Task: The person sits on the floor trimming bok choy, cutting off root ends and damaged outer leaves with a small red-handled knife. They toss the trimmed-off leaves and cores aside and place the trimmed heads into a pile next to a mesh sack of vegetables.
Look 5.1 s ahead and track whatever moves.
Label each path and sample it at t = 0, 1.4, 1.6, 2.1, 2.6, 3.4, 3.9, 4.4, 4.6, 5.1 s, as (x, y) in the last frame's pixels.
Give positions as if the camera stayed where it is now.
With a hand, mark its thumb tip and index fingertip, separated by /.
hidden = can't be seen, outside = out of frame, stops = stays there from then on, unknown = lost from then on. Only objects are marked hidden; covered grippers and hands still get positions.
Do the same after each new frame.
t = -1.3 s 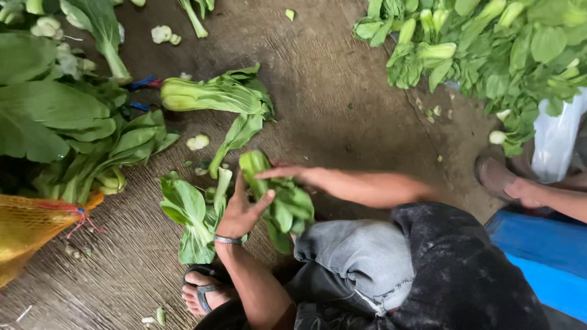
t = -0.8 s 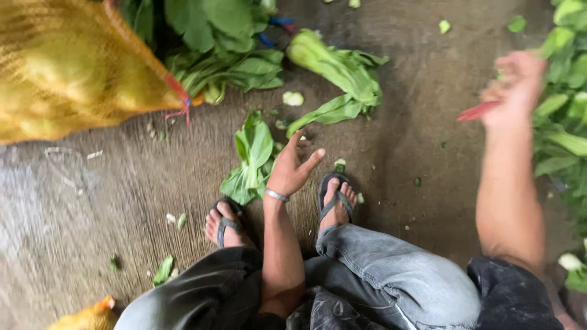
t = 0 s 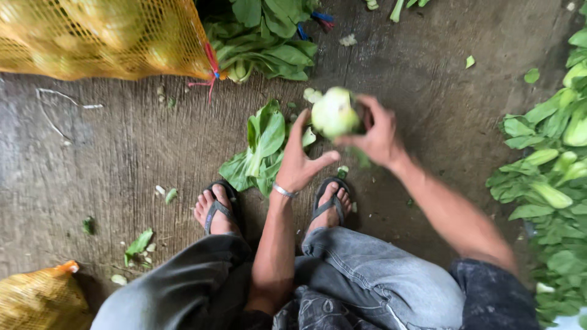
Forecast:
red-handled utility knife: (365, 117) (356, 154) (359, 153) (389, 113) (375, 118) (546, 129) (363, 72) (271, 26) (279, 22) (348, 89)
large bok choy head: (336, 115) (320, 150) (322, 151) (341, 168) (324, 145) (558, 75) hidden hidden hidden hidden
left hand: (337, 157)/(307, 113) (330, 179)/(317, 129) (330, 180)/(320, 131) (337, 194)/(339, 144) (333, 175)/(324, 127) (333, 148)/(324, 130) (326, 136)/(314, 123) (286, 136)/(270, 126) (286, 136)/(271, 126) (319, 131)/(295, 109)
right hand: (335, 138)/(352, 96) (349, 167)/(366, 152) (356, 164)/(369, 148) (382, 117)/(390, 110) (358, 122)/(365, 106) outside (347, 72)/(349, 62) (267, 42)/(256, 2) (279, 22)/(272, 9) (343, 85)/(333, 73)

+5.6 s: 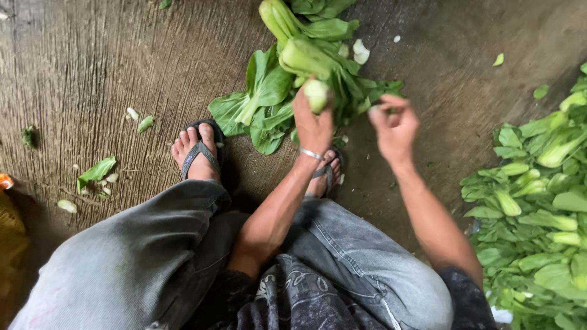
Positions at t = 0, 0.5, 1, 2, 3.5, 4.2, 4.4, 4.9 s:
red-handled utility knife: (387, 110) (389, 154) (400, 158) hidden (375, 141) (377, 143) (380, 142) (385, 136)
small bok choy head: (318, 95) (360, 129) (362, 140) hidden hidden hidden hidden hidden
thick bok choy head: (316, 62) (316, 62) (316, 62) (305, 85) (352, 104) (347, 116) (348, 121) (347, 129)
left hand: (329, 97)/(316, 81) (367, 150)/(373, 117) (362, 159)/(372, 129) (298, 70)/(276, 82) (366, 133)/(338, 82) (363, 145)/(341, 96) (360, 147)/(342, 100) (361, 156)/(344, 109)
right hand: (372, 112)/(383, 99) (377, 162)/(404, 146) (386, 165)/(412, 151) unknown

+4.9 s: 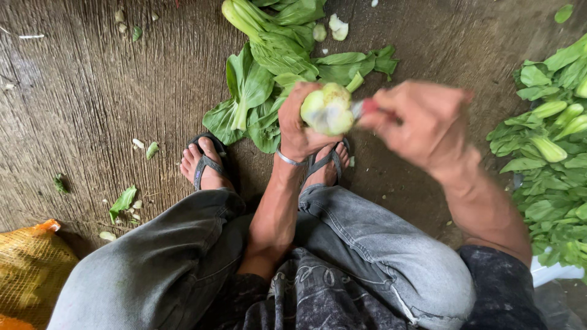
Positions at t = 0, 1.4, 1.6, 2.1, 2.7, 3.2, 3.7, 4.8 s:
red-handled utility knife: (369, 107) (407, 99) (381, 103) (394, 114) (369, 109) (472, 135) outside (370, 111)
thick bok choy head: (327, 110) (343, 102) (342, 101) (345, 112) (357, 118) (404, 136) hidden hidden
slender bok choy head: (266, 37) (266, 37) (266, 37) (266, 37) (266, 37) (266, 37) (271, 43) (340, 95)
left hand: (353, 133)/(324, 90) (369, 120)/(332, 74) (366, 118)/(329, 83) (368, 138)/(336, 98) (368, 145)/(355, 100) outside/(205, 6) (264, 23)/(236, 5) (348, 122)/(346, 83)
right hand: (367, 111)/(395, 93) (381, 106)/(393, 81) (343, 123)/(365, 89) (373, 112)/(374, 95) (342, 135)/(352, 93) (441, 135)/(442, 127) outside (360, 120)/(388, 101)

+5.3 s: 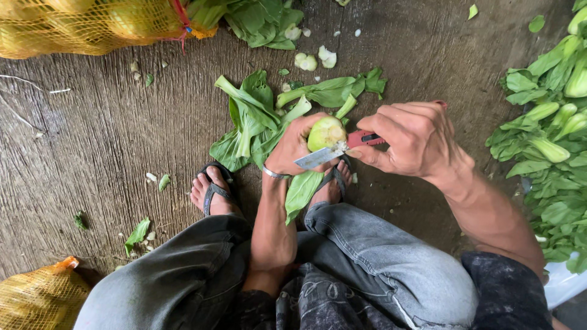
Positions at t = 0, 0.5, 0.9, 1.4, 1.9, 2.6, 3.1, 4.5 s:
red-handled utility knife: (354, 140) (397, 98) (373, 121) (359, 97) (366, 107) (570, 136) outside (384, 114)
slender bok choy head: (327, 136) (332, 151) (342, 126) (353, 116) (338, 132) hidden hidden hidden
left hand: (334, 164)/(337, 136) (337, 178)/(344, 146) (338, 125)/(344, 115) (337, 136)/(326, 85) (330, 150)/(337, 130) (303, 89)/(282, 75) (267, 90)/(255, 82) (325, 102)/(277, 62)
right hand: (347, 152)/(368, 127) (389, 107)/(403, 97) (348, 152)/(351, 103) (338, 123)/(364, 105) (347, 115)/(360, 107) outside/(575, 123) outside (383, 118)/(387, 106)

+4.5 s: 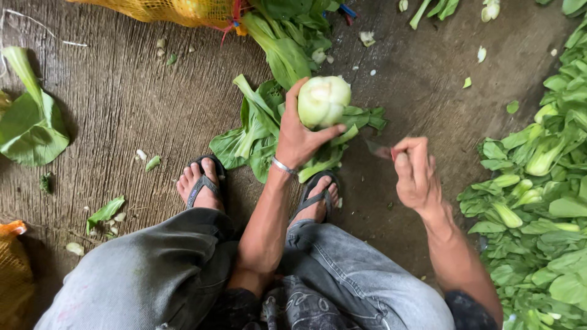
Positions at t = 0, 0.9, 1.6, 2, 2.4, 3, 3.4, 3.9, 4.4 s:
red-handled utility knife: (391, 153) (360, 147) (357, 151) (356, 151) (359, 145) (386, 129) (399, 144) (411, 157) (455, 167)
large pale bok choy head: (323, 103) (341, 117) (340, 121) (336, 121) (333, 127) (351, 134) (336, 135) (394, 169) (450, 51)
left hand: (343, 129)/(306, 82) (352, 139)/(321, 96) (350, 137)/(319, 105) (349, 136)/(314, 111) (340, 136)/(310, 115) (350, 148)/(334, 111) (344, 141)/(322, 110) (326, 137)/(312, 110) (319, 129)/(309, 109)
right hand: (389, 157)/(394, 147) (359, 159)/(381, 142) (355, 163)/(376, 149) (356, 160)/(376, 146) (359, 152)/(378, 144) (359, 150)/(387, 121) (358, 148)/(367, 121) (412, 157)/(392, 142) (485, 139)/(484, 138)

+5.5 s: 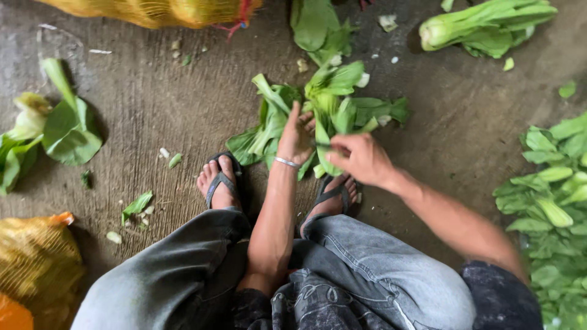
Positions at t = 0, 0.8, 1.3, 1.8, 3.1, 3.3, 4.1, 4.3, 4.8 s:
red-handled utility knife: (336, 148) (416, 145) (388, 163) (386, 163) (382, 159) (381, 160) (384, 166) (423, 133) (404, 156)
green bok choy head: (328, 115) (357, 119) (360, 138) (362, 145) (362, 136) (357, 136) (360, 147) (363, 164) (372, 149)
left hand: (292, 104)/(316, 109) (352, 141)/(336, 107) (365, 160)/(361, 118) (364, 165)/(363, 121) (357, 171)/(357, 118) (360, 165)/(357, 126) (361, 176)/(358, 133) (363, 194)/(369, 146) (364, 173)/(366, 129)
right hand: (329, 155)/(337, 148) (397, 142)/(395, 139) (376, 170)/(398, 156) (372, 173)/(395, 159) (369, 165)/(394, 154) (366, 166)/(391, 157) (374, 172)/(393, 160) (412, 139)/(426, 136) (369, 173)/(386, 133)

